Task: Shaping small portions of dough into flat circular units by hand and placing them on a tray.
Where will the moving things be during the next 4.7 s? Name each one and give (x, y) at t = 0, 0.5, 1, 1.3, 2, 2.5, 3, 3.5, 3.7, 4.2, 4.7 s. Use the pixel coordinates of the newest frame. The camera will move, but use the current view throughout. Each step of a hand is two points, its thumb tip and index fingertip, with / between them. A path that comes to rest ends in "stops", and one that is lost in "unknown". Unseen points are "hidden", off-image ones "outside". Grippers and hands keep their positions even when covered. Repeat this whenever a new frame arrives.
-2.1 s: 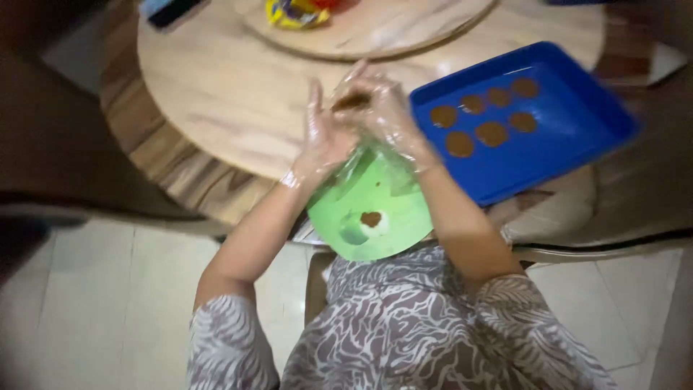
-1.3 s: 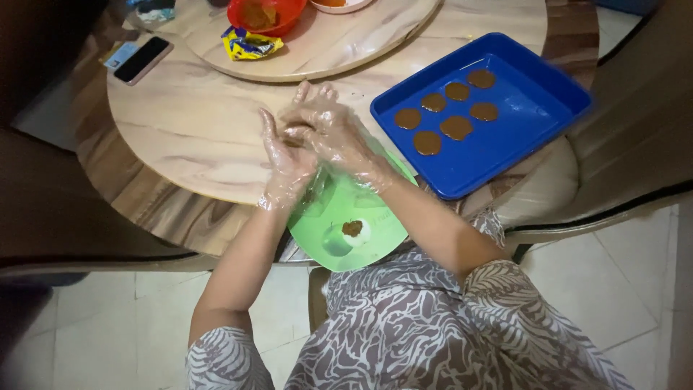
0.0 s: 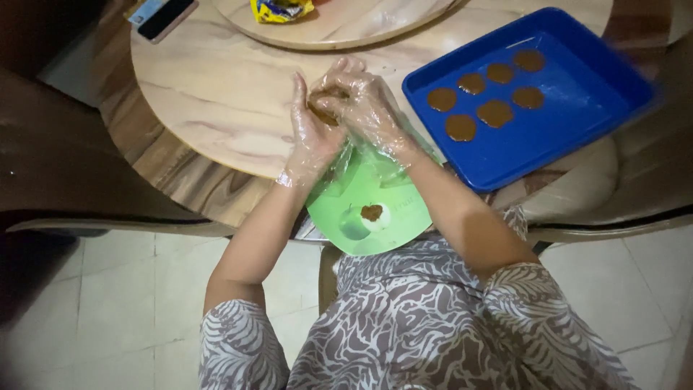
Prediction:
brown dough piece: (326, 106) (328, 106) (327, 104) (327, 106) (328, 109) (325, 103) (330, 103) (324, 110) (414, 71) (555, 82) (558, 80)
left hand: (297, 70)/(346, 59) (302, 70)/(348, 61) (297, 72)/(342, 63) (299, 73)/(343, 64) (305, 70)/(345, 64) (292, 70)/(334, 61) (288, 66)/(330, 56) (284, 65)/(323, 52) (277, 66)/(311, 53) stops
right hand: (315, 101)/(310, 90) (321, 103)/(314, 95) (318, 104)/(313, 99) (314, 105)/(310, 100) (320, 108)/(316, 112) (325, 97)/(324, 79) (325, 95)/(320, 84) (318, 104)/(312, 94) (407, 52)/(404, 42) (558, 68)/(550, 67) (598, 37)/(580, 42)

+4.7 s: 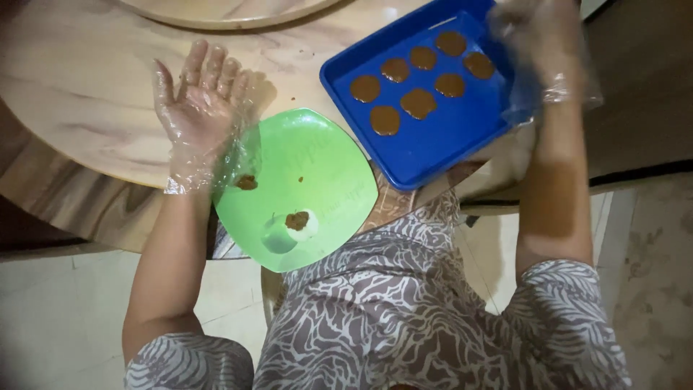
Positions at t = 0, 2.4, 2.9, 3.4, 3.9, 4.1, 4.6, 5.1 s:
brown dough piece: (246, 182) (247, 166) (260, 117) (246, 125) (254, 130) (256, 132) (265, 115) (253, 106)
left hand: (158, 63)/(203, 46) (133, 74)/(154, 66) (191, 67)/(241, 57) (199, 76)/(265, 68) (211, 82)/(267, 70) (214, 79)/(275, 72) (232, 87)/(270, 91) (218, 84)/(269, 85)
right hand: (510, 26)/(493, 32) (243, 183)/(232, 181) (238, 123)/(228, 119) (240, 118)/(218, 97) (230, 137)/(216, 130) (240, 135)/(233, 142) (248, 130)/(231, 127) (234, 104)/(221, 95)

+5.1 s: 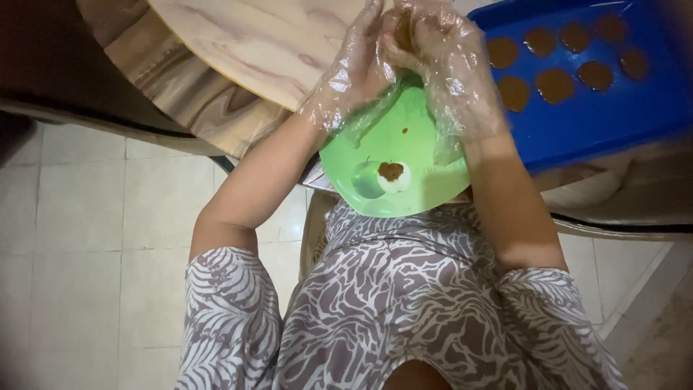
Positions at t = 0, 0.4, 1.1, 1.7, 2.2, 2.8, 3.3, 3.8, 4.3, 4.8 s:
brown dough piece: (405, 32) (415, 33) (385, 41) (401, 52) (387, 47) (391, 57) (385, 64) (378, 51) (370, 36) (383, 50)
left hand: outside/(429, 13) outside/(436, 14) outside/(426, 3) outside/(425, 7) outside/(418, 7) outside/(423, 4) outside/(430, 7) outside outside outside
right hand: (412, 19)/(395, 5) (411, 22)/(409, 11) (394, 41)/(377, 19) (384, 58)/(371, 51) (390, 27)/(391, 8) (383, 62)/(369, 53) (379, 43)/(375, 34) (361, 63)/(360, 21) (395, 47)/(374, 7) (385, 54)/(373, 27)

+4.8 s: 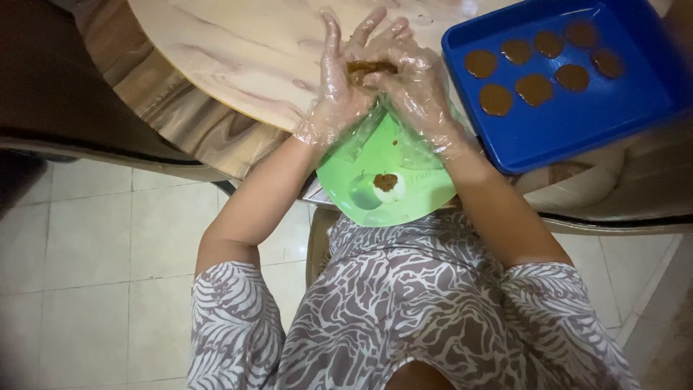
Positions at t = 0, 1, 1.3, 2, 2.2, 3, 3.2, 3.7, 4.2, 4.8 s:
brown dough piece: (370, 71) (377, 69) (365, 69) (381, 75) (382, 70) (386, 66) (381, 72) (388, 63) (376, 68) (382, 60)
left hand: (323, 17)/(384, 10) (344, 16)/(403, 22) (343, 18)/(396, 20) (349, 18)/(411, 25) (351, 17)/(409, 30) (343, 17)/(401, 34) (347, 18)/(406, 26) (353, 19)/(409, 37) (349, 14)/(414, 20) (342, 6)/(408, 7)
right hand: (372, 75)/(358, 52) (368, 71)/(362, 64) (368, 74)/(366, 50) (371, 68)/(362, 58) (385, 63)/(373, 34) (379, 62)/(376, 50) (364, 84)/(365, 63) (378, 60)/(368, 59) (374, 65)/(367, 56) (367, 62)/(370, 51)

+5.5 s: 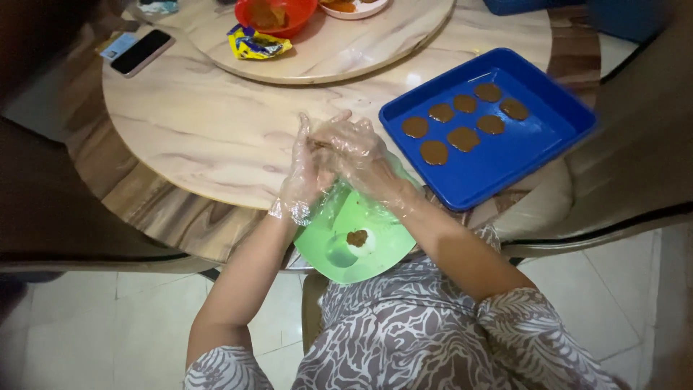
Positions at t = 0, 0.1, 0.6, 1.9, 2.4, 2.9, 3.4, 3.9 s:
brown dough piece: (318, 145) (320, 154) (325, 150) (331, 154) (336, 145) (329, 154) (336, 152) (321, 153)
left hand: (301, 113)/(348, 112) (296, 113)/(346, 110) (292, 117)/(337, 110) (294, 119)/(335, 113) (292, 122)/(333, 113) (287, 123)/(330, 114) (292, 121)/(334, 113) (287, 121)/(336, 105)
right hand: (320, 148)/(311, 136) (317, 153)/(310, 141) (312, 164)/(315, 144) (323, 164)/(313, 148) (320, 162)/(317, 141) (332, 135)/(316, 138) (336, 136)/(329, 140) (325, 143)/(318, 131)

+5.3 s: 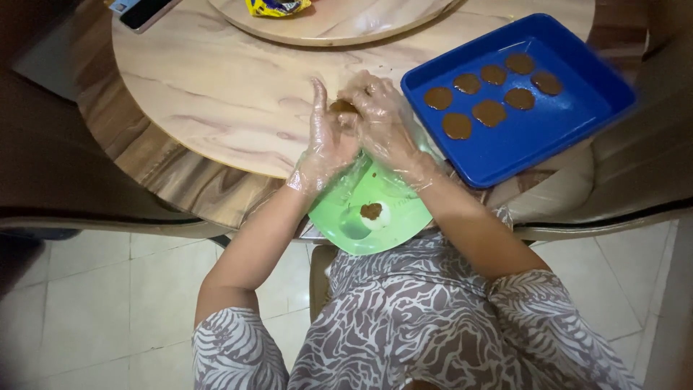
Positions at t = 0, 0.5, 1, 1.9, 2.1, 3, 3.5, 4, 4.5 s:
brown dough piece: (343, 108) (351, 120) (354, 111) (353, 129) (355, 122) (345, 121) (350, 121) (342, 118) (350, 119)
right hand: (342, 110)/(340, 97) (342, 111)/(333, 110) (347, 109)/(342, 101) (335, 115)/(337, 112) (349, 101)/(346, 106) (329, 140)/(324, 113) (334, 131)/(331, 122) (339, 113)/(332, 93) (340, 121)/(337, 110)

